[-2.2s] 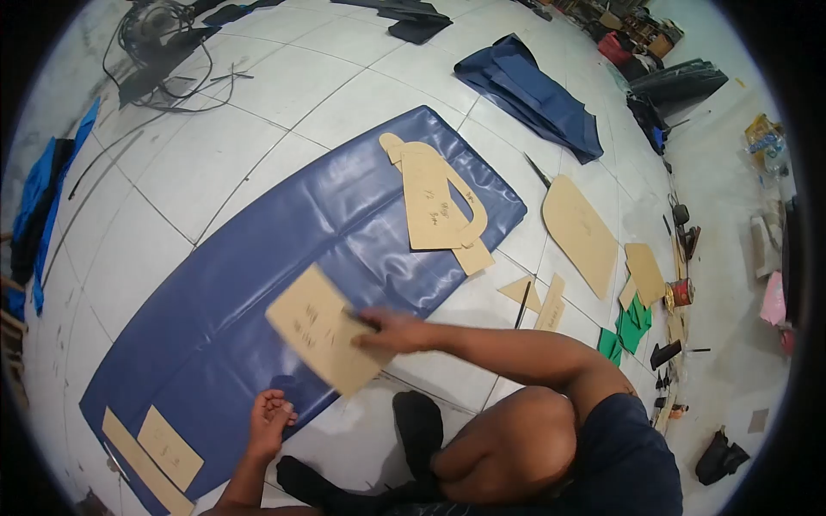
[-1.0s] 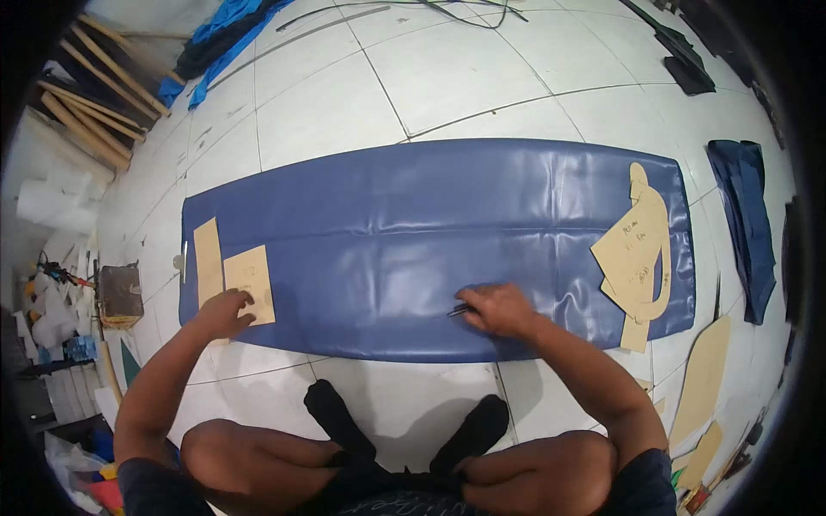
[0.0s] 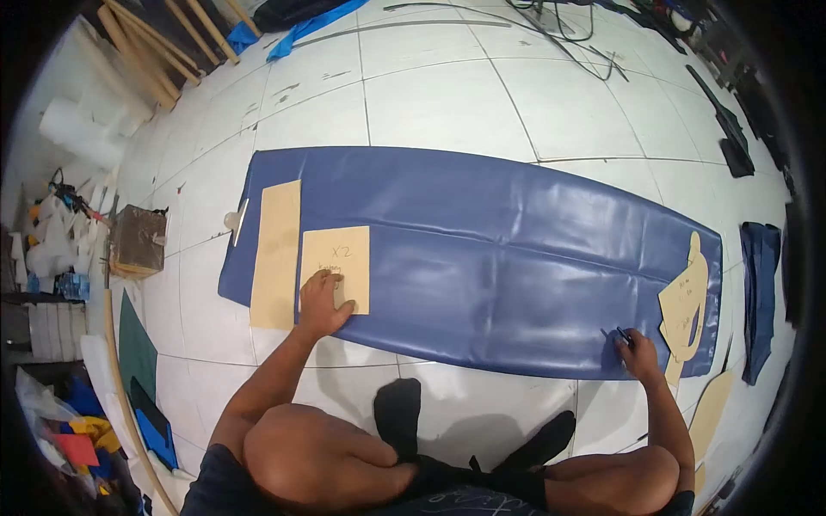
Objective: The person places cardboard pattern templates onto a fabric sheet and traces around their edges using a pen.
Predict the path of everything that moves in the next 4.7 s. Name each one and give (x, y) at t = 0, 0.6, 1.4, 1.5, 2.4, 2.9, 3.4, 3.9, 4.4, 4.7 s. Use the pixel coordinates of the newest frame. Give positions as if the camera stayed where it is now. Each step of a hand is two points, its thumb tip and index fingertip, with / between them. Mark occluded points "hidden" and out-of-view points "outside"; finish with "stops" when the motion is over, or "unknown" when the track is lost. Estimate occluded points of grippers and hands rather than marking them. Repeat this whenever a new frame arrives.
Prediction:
square cardboard template marked X2: (336, 270) (402, 216) hidden hidden (428, 178) (432, 188) (432, 188) (399, 240) (395, 288) (396, 296)
black pen: (625, 337) (616, 386) (623, 405) (623, 405) (624, 403) (624, 407) (622, 408) (621, 407) (619, 396) (617, 386)
left hand: (349, 304)/(340, 277) (417, 262)/(412, 231) unknown
right hand: (619, 340)/(624, 334) (607, 393)/(614, 386) (614, 407)/(619, 404) (613, 406)/(618, 402) (615, 406)/(620, 402) (615, 410)/(619, 406) (613, 411)/(618, 408) (611, 412)/(617, 407) (609, 400)/(614, 395) (607, 393)/(613, 387)

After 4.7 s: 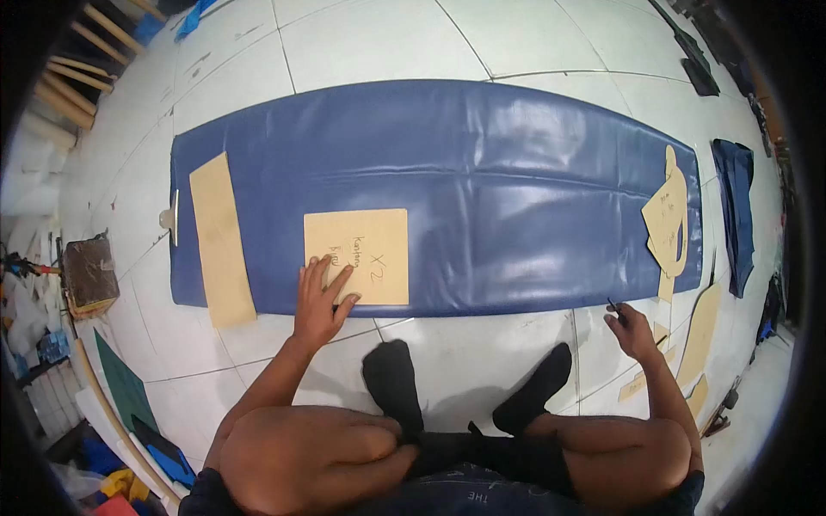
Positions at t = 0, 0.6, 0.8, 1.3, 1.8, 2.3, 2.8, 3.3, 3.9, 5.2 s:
square cardboard template marked X2: (356, 257) (362, 267) (362, 267) (355, 180) (358, 173) (357, 174) (359, 173) (361, 172) (353, 175) (365, 170)
black pen: (617, 311) (619, 314) (619, 315) (616, 319) (617, 323) (618, 311) (642, 303) (645, 292) (647, 274) (666, 396)
left hand: (355, 298)/(348, 269) (361, 307)/(353, 279) (360, 307)/(353, 278) (352, 218)/(345, 190) (356, 210)/(349, 181) (359, 210)/(350, 182) (356, 208)/(350, 179) (365, 211)/(365, 174) (373, 215)/(362, 175) (358, 216)/(357, 174)
right hand: (608, 320)/(612, 312) (611, 320)/(614, 313) (611, 320)/(614, 314) (608, 326)/(613, 319) (607, 329)/(612, 322) (609, 319)/(614, 312) (634, 305)/(639, 303) (637, 295)/(641, 294) (641, 274)/(643, 276) (664, 386)/(656, 398)

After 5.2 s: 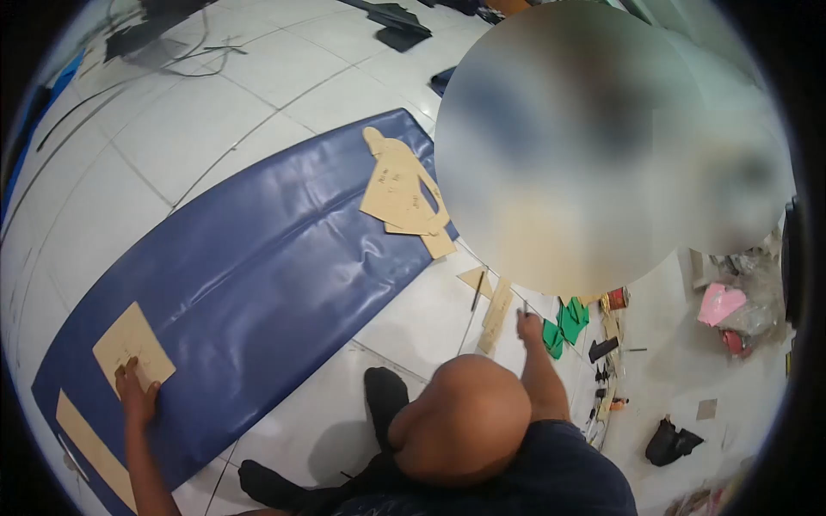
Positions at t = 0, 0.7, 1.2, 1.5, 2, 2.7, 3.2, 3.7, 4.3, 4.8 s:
square cardboard template marked X2: (133, 351) (131, 362) (128, 362) (128, 362) (131, 359) (132, 360) (132, 361) (129, 364) stops
narrow cardboard strip with handwriting: (494, 317) hidden hidden hidden (71, 310) (92, 360) (88, 366) (89, 365) (93, 376) (140, 461)
black pen: (525, 311) hidden hidden hidden (77, 285) (86, 332) (90, 363) (89, 361) (92, 370) (135, 452)
right hand: (514, 307)/(519, 320) (485, 308)/(478, 304) (483, 276)/(485, 277) (482, 230)/(485, 225) (73, 305)/(83, 297) (91, 354)/(91, 333) (96, 376)/(79, 350) (96, 375)/(80, 350) (98, 383)/(83, 360) (136, 462)/(134, 444)

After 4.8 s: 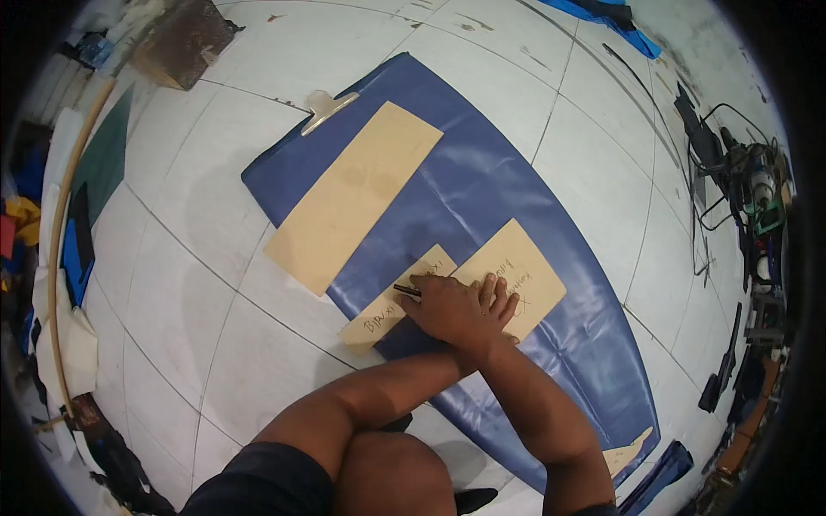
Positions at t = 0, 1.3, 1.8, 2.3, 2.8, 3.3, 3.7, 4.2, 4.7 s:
narrow cardboard strip with handwriting: (399, 298) (401, 291) (462, 217) (487, 201) (550, 236) (553, 248) stops
black pen: (409, 290) (405, 284) (501, 234) (500, 223) (552, 267) (553, 284) (529, 381) outside outside
right hand: (401, 297)/(416, 285) (413, 291)/(424, 274) (493, 235)/(511, 213) (488, 224)/(508, 204) (545, 268)/(568, 252) (547, 286)/(571, 271) (525, 382)/(538, 372) outside/(576, 514) outside

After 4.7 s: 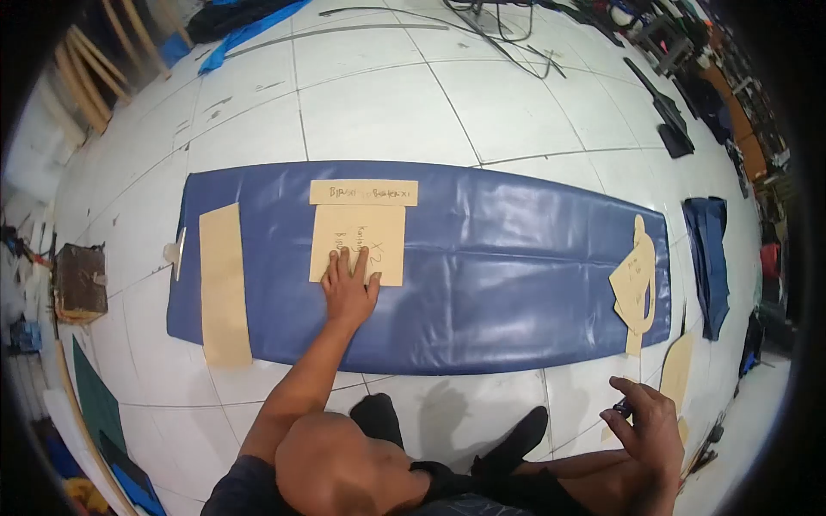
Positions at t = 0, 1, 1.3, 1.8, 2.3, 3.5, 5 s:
square cardboard template marked X2: (357, 244) (356, 243) (353, 268) (348, 311) stops
narrow cardboard strip with handwriting: (364, 192) (364, 192) (364, 192) (364, 192) (364, 192) (364, 192) (382, 254)
black pen: (623, 408) (654, 404) (652, 406) (650, 403) (647, 399) (647, 401) (651, 413)
right hand: (608, 419)/(619, 384) (636, 420)/(649, 380) (635, 420)/(647, 380) (632, 420)/(642, 375) (629, 415)/(638, 371) (628, 417)/(638, 373) (633, 425)/(645, 387)

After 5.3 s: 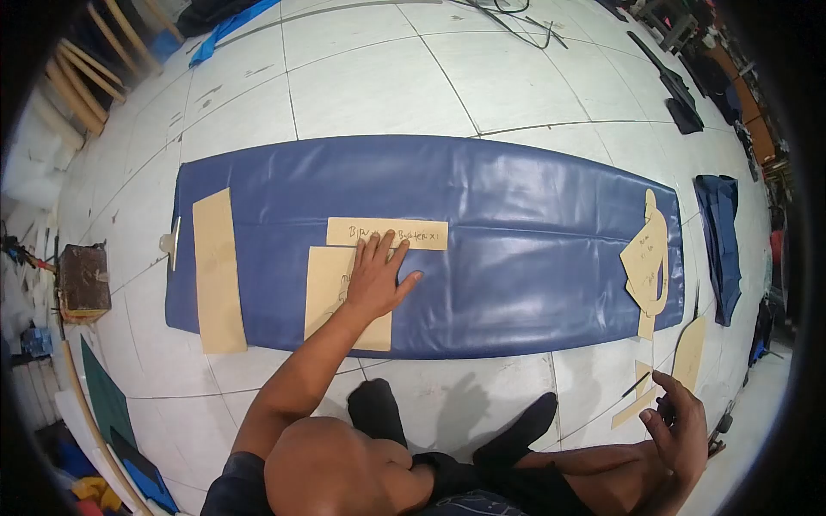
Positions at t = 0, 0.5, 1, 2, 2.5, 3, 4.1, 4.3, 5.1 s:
narrow cardboard strip with handwriting: (387, 233) (402, 230) (437, 223) (496, 190) (498, 190) (502, 197) (492, 196) stops
black pen: (666, 409) (657, 412) (665, 415) (681, 403) (681, 401) (681, 405) (680, 397) stops
left hand: (418, 275)/(405, 242) (425, 274)/(415, 240) (455, 267)/(446, 231) (515, 235)/(506, 201) (514, 237)/(508, 204) (516, 243)/(506, 210) stops
right hand: (647, 421)/(660, 379) (640, 424)/(655, 383) (646, 429)/(661, 388) (667, 415)/(671, 376) (668, 412)/(672, 374) (662, 419)/(671, 383) (668, 398)/(668, 372) (667, 396)/(667, 370) (661, 405)/(668, 373)

